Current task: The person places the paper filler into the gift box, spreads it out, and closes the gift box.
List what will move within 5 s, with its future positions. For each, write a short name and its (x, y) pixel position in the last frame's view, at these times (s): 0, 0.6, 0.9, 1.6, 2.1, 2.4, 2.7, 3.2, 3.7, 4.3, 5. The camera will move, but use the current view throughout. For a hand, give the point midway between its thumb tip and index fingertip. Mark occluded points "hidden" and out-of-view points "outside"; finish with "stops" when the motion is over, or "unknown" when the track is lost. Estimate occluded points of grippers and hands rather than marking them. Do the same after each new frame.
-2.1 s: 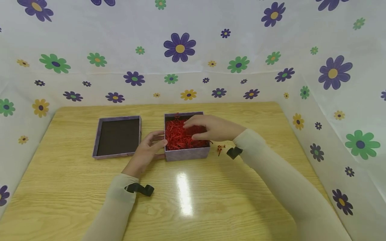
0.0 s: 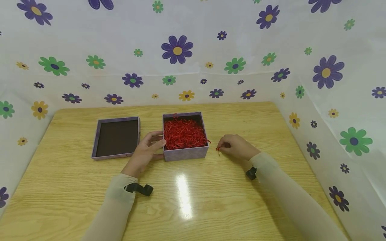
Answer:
red shredded paper filler: (185, 135) (185, 135) (185, 135) (185, 135) (178, 135) (176, 134) (175, 133) (175, 135) (185, 135) stops
small red paper scrap: (218, 149) (220, 140) (216, 131) hidden hidden hidden hidden hidden hidden hidden hidden
right hand: (219, 148) (222, 139) (217, 132) (191, 134) (181, 141) (176, 141) (172, 141) (177, 137) (195, 128) (204, 124) (205, 128)

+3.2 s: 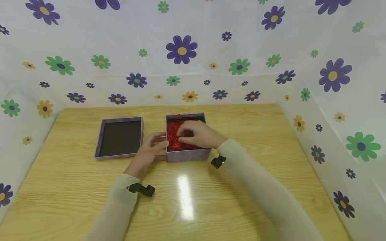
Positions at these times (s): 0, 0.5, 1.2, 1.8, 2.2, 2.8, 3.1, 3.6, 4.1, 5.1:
red shredded paper filler: (179, 136) (190, 138) stops
left hand: (169, 136) (169, 136) (169, 136) (170, 136) (170, 136) (149, 126) (117, 121) (101, 133) (104, 137) (104, 131)
right hand: (180, 138) (198, 129) (207, 126) (209, 130) (209, 130) (208, 130) (209, 130) (209, 131) (209, 131) (212, 129)

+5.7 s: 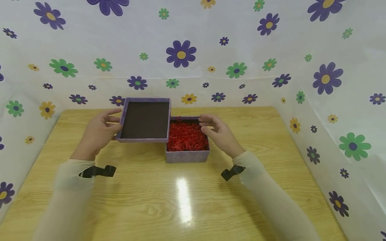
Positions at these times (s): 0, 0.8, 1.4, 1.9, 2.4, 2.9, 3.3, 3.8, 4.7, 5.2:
purple gift box lid with ribbon bow: (145, 120) (178, 117) (185, 116) (188, 108) (190, 102) (189, 104) (191, 107) (190, 115) (187, 129) (188, 129)
left hand: (125, 116) (157, 116) (166, 116) (170, 110) (173, 105) (170, 103) (170, 108) (171, 120) (173, 143) (174, 143)
right hand: (202, 122) (202, 114) (208, 113) (211, 107) (215, 107) (213, 106) (214, 109) (213, 119) (205, 138) (206, 136)

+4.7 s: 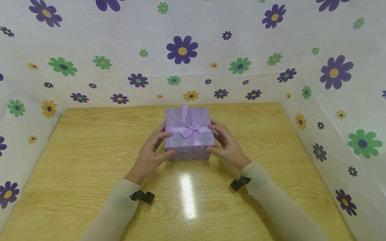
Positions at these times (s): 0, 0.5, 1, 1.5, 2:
left hand: (175, 142) (176, 141) (177, 144) (177, 145) (171, 131)

